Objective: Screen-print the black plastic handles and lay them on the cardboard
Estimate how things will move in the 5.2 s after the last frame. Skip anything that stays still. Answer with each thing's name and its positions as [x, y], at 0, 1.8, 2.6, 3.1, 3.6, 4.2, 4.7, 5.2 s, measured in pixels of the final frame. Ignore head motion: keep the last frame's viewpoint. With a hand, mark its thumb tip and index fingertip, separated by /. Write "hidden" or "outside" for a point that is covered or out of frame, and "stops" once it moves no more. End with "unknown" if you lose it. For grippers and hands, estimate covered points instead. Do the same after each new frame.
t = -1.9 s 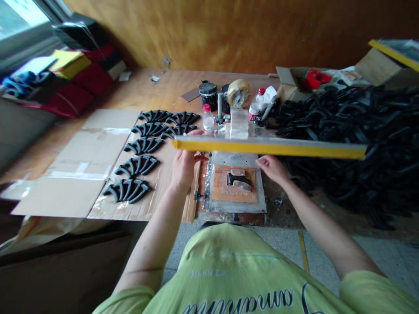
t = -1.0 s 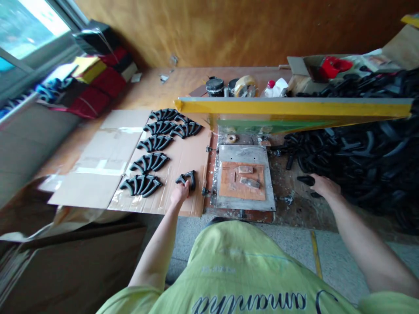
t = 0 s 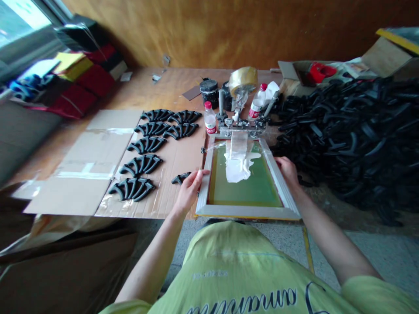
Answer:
yellow-edged printing screen frame: [242, 176] [259, 120] [262, 120] [262, 120] [245, 174] [238, 175] [239, 174] [259, 144]
ink-covered squeegee: [239, 145] [239, 145] [239, 145] [239, 145] [239, 145] [238, 184] [239, 173] [240, 144]
black plastic handle: hidden [241, 177] [171, 188] [175, 186] stops
black plastic handle: hidden hidden [297, 181] [239, 176] hidden hidden hidden [239, 177]
left hand: [203, 173]/[209, 173] [188, 125]/[202, 126] [178, 187]/[179, 195] [183, 152]/[188, 156] [200, 166]/[208, 166] [212, 185]/[208, 177] [212, 184]/[208, 177] [188, 131]/[205, 135]
right hand: [272, 161]/[265, 159] [250, 172]/[255, 171] [300, 184]/[300, 182] [244, 177]/[235, 175] [273, 156]/[266, 149] [244, 183]/[239, 185] [238, 179]/[233, 175] unknown

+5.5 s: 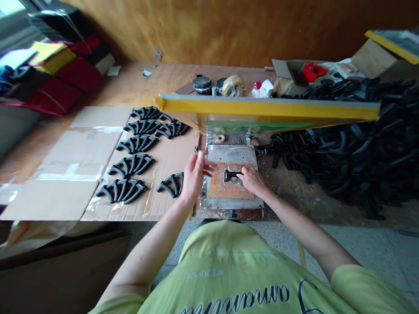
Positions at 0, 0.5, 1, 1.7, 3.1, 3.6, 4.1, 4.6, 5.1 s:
yellow-edged printing screen frame: [249, 120] [249, 120] [249, 120] [236, 175] [235, 176] [254, 120] stops
black plastic handle: [233, 174] [170, 190] [163, 194] [161, 194] [161, 194] [161, 194] [161, 194] [161, 194] [158, 190]
black plastic handle: hidden [277, 153] [270, 156] hidden hidden [234, 175] [162, 199] [158, 199] [156, 199]
black plastic handle: hidden hidden hidden hidden hidden hidden hidden [290, 158] [235, 175]
left hand: [205, 155]/[211, 155] [176, 186]/[181, 193] [171, 186]/[171, 198] [193, 169]/[202, 168] [193, 168]/[202, 169] [204, 155]/[212, 156] [171, 195]/[176, 199] [166, 198]/[161, 202] [184, 186]/[174, 185]
right hand: [237, 175]/[241, 176] [268, 154]/[270, 155] [268, 160]/[267, 154] unknown

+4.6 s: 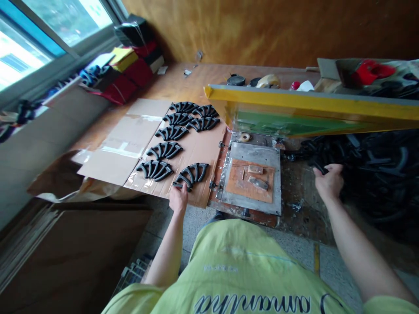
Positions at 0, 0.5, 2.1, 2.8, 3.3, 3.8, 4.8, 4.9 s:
yellow-edged printing screen frame: [288, 116] [288, 116] [269, 163] [252, 172] [252, 172] [259, 161] [287, 114] [287, 114]
ink-covered squeegee: [260, 142] [260, 142] [260, 142] [253, 183] [255, 167] [262, 133] stops
black plastic handle: [204, 171] [203, 168] [210, 139] stops
black plastic handle: [198, 172] [197, 168] [204, 138] stops
black plastic handle: [192, 174] [190, 170] [198, 138] stops
black plastic handle: [186, 177] [183, 174] [193, 139] stops
black plastic handle: [180, 183] [178, 182] [187, 141] stops
black plastic handle: [321, 168] [254, 175] hidden hidden hidden [255, 176] [251, 193] [250, 192]
left hand: [187, 183]/[182, 186] [204, 176]/[195, 174] [217, 144]/[226, 148] [225, 175]/[223, 168] [226, 174]/[223, 167] unknown
right hand: [312, 168]/[319, 166] [258, 178]/[252, 173] unknown

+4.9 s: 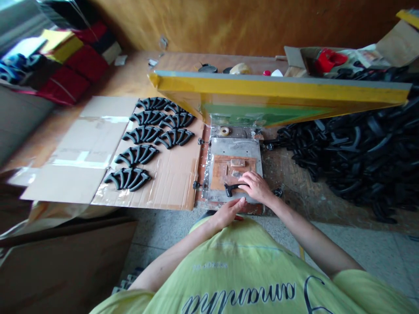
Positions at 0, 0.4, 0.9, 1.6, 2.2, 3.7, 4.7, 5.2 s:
yellow-edged printing screen frame: [255, 101] [255, 101] [255, 101] [255, 101] [239, 167] hidden [261, 109] [261, 109]
black plastic handle: [234, 187] [230, 181] [183, 166] [181, 167] [177, 168] stops
black plastic handle: hidden hidden [305, 156] [239, 168] hidden hidden hidden [167, 173]
black plastic handle: hidden hidden hidden hidden hidden hidden [287, 157] [239, 169]
left hand: [245, 198]/[250, 202] [238, 186]/[242, 188] [188, 170]/[185, 174] [189, 140]/[189, 140] [195, 160]/[202, 161] unknown
right hand: [239, 184]/[239, 184] [234, 187]/[234, 186] [295, 163]/[302, 154] [242, 172]/[231, 168] [272, 152]/[263, 160] [270, 134]/[270, 133] [277, 157]/[281, 163] [241, 170]/[235, 168]

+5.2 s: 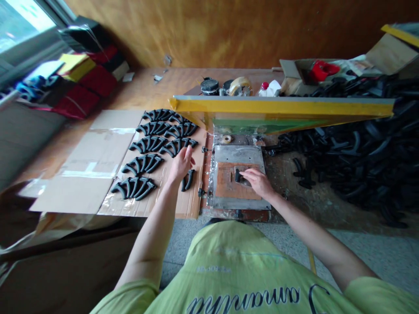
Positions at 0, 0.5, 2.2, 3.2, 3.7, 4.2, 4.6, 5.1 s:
yellow-edged printing screen frame: [262, 117] [244, 176] [262, 140] [263, 117] [261, 116] [248, 153] [240, 173] [239, 173]
ink-covered squeegee: [240, 136] [240, 136] [240, 136] [240, 136] [240, 136] [240, 136] [237, 169] [238, 186]
black plastic handle: [243, 175] hidden [243, 177] [175, 182] stops
black plastic handle: hidden hidden hidden [297, 160] [240, 177] hidden hidden hidden
left hand: [190, 147]/[195, 152] [202, 169]/[210, 170] [188, 132]/[204, 134] [177, 183]/[175, 188] [186, 120]/[200, 125] unknown
right hand: [245, 176]/[239, 174] [271, 159]/[263, 164] [255, 162]/[259, 163] [293, 165]/[295, 161] [243, 179]/[235, 177] [262, 153]/[259, 144] [242, 172]/[238, 174] [246, 186]/[236, 184]

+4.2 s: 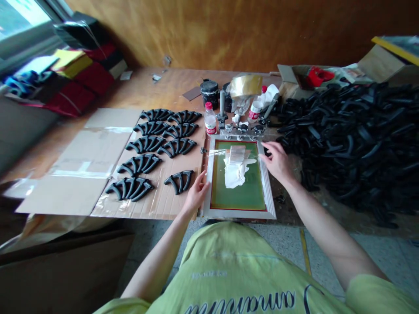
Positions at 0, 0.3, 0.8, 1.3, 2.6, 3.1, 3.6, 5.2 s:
yellow-edged printing screen frame: [246, 155] [238, 175] [238, 174] [244, 173] [262, 118] [262, 118] [243, 176] [251, 155]
ink-covered squeegee: [237, 155] [237, 170] [237, 188] [240, 143] stops
black plastic handle: hidden hidden hidden hidden [294, 179] [238, 179] hidden [240, 180]
right hand: [261, 155]/[258, 146] [241, 174]/[237, 176] [244, 187]/[235, 185] [266, 134]/[266, 128] [294, 180]/[291, 180] [237, 180]/[231, 178] [270, 161]/[264, 157] [269, 152]/[267, 157]

